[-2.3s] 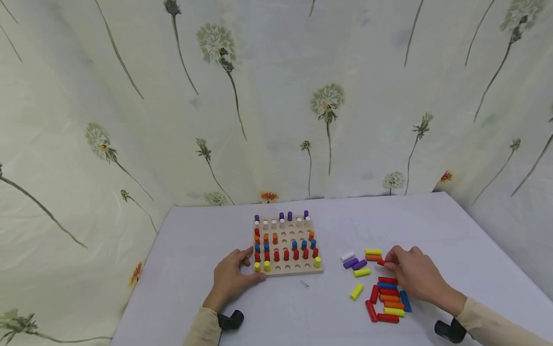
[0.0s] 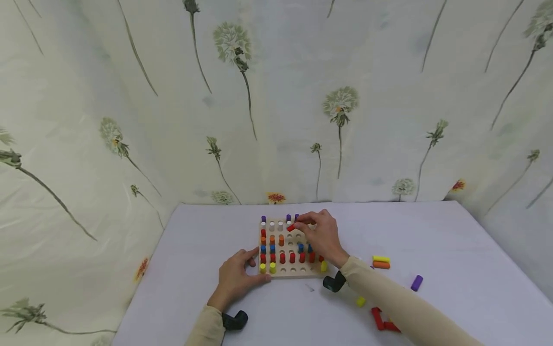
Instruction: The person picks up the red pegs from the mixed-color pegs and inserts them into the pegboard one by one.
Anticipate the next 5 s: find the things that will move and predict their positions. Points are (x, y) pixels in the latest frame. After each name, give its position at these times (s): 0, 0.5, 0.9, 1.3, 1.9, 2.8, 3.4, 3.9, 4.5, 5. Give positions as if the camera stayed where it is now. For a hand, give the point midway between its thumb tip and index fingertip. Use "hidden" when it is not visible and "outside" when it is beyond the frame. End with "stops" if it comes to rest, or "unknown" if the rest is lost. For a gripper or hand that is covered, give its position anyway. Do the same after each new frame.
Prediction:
red peg: (292, 227) (284, 228) (279, 231) (274, 233) stops
right hand: (305, 221) (296, 222) (290, 225) (283, 227) (279, 229) (279, 228) (317, 236) (378, 257) (404, 283) (404, 284)

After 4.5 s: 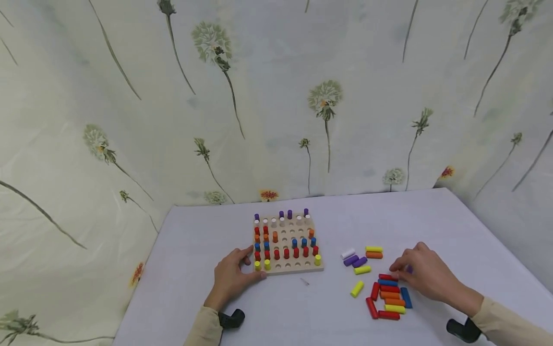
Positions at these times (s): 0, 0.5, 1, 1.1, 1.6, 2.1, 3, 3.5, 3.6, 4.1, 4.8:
red peg: (388, 277) (387, 275) (385, 260) (381, 257) (357, 243) (330, 228) (292, 221) (282, 226) (280, 228) (276, 230) (275, 230)
right hand: (397, 272) (397, 273) (395, 259) (392, 255) (366, 237) (343, 225) (303, 217) (293, 221) (292, 221) (285, 224) (284, 224)

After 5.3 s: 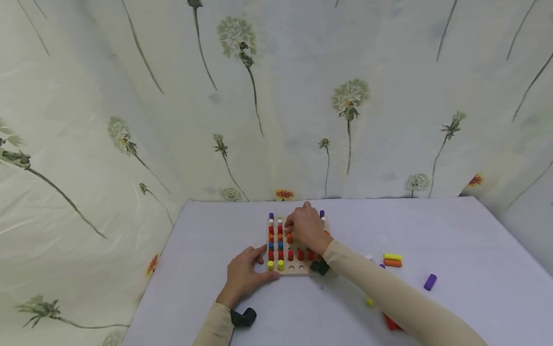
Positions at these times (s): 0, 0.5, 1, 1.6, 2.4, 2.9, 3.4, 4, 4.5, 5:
red peg: (393, 303) (393, 303) (393, 303) (393, 303) (393, 303) (394, 300) (391, 297) (373, 272) (344, 247) (318, 245)
right hand: (297, 226) (295, 226) (315, 231) (381, 270) (393, 291) (395, 295) (394, 288) (381, 261) (357, 240) (332, 237)

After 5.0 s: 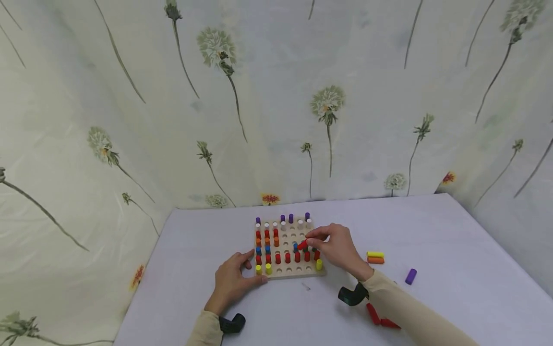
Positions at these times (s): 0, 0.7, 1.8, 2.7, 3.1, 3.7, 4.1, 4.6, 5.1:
red peg: (303, 245) (291, 230) (286, 233) stops
right hand: (317, 237) (303, 224) (294, 228) (290, 230) (290, 232) (303, 233) (329, 247) (358, 280) (373, 299)

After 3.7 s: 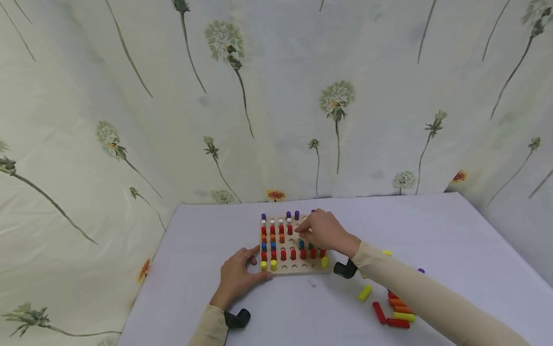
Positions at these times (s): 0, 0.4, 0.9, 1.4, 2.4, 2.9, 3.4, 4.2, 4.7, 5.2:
red peg: (379, 312) (379, 312) (379, 312) (379, 312) (366, 285) (350, 253) (333, 233) (309, 226) (303, 229) (300, 230)
right hand: (309, 231) (335, 246) (365, 279) (379, 298) (368, 276) (360, 249) (345, 229) (318, 221) (312, 223) (307, 226)

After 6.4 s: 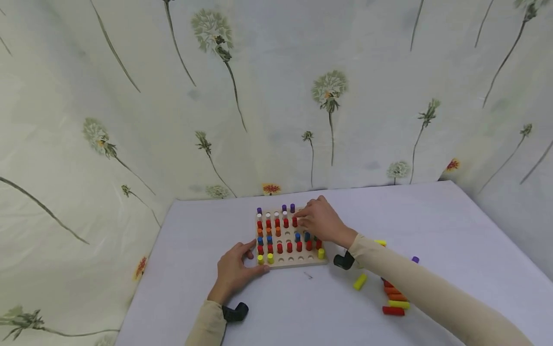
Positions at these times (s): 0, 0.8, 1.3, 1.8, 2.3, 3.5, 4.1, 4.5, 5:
red peg: (389, 284) (389, 284) (389, 284) (394, 285) (393, 281) (351, 221) (337, 210) (323, 209) (311, 214)
right hand: (307, 219) (389, 257) (405, 275) (404, 279) (404, 276) (362, 216) (347, 206) (334, 205) (322, 209)

